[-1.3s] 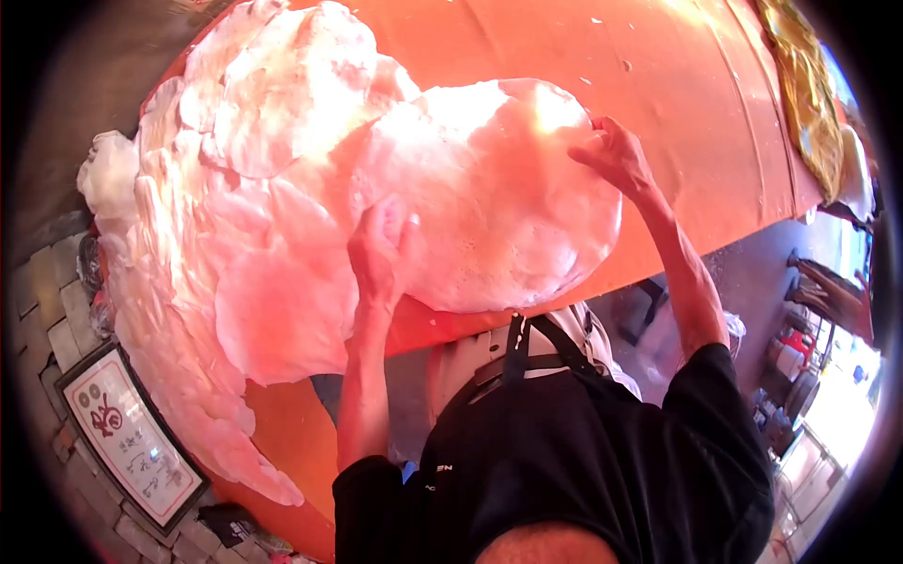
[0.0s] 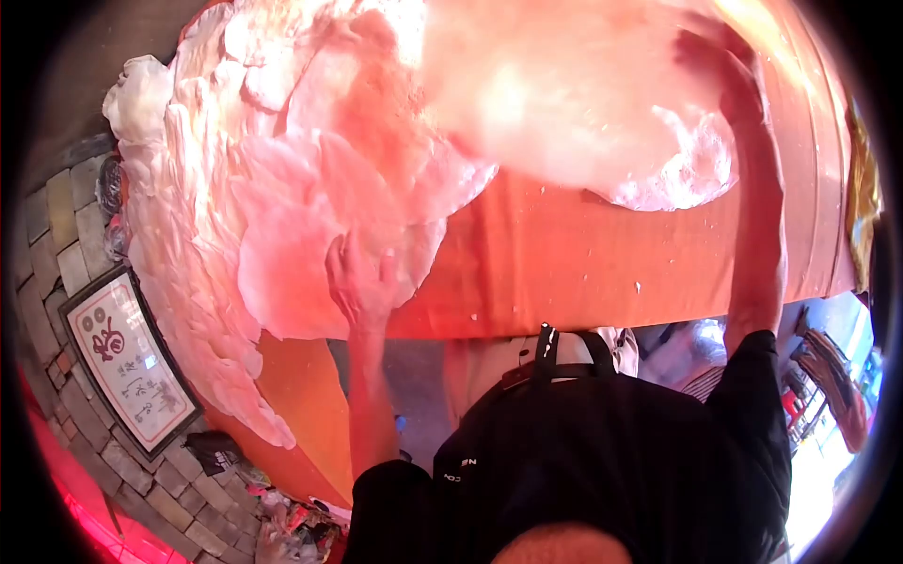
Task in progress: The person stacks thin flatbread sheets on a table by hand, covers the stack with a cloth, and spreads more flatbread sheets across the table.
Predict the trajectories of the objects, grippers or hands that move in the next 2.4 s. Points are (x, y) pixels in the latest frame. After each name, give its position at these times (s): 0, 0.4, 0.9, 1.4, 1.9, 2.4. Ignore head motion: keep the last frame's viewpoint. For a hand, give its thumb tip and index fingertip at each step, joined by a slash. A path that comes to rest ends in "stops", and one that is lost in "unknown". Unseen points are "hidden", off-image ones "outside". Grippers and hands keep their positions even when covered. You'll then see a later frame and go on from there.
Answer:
round thin white flatbread sheet: (571, 93) (594, 81) (643, 98) (647, 98) (647, 80) (523, 60)
round thin white flatbread sheet: (319, 271) (314, 269) (286, 301) (413, 85) (419, 105) (419, 105)
left hand: (388, 252)/(356, 228) (371, 261)/(347, 234) (254, 287)/(240, 263) (388, 62)/(373, 12) (312, 276)/(289, 261) (304, 302)/(287, 286)
right hand: (695, 40)/(684, 25) outside (714, 155)/(744, 163) (733, 138)/(739, 143) unknown

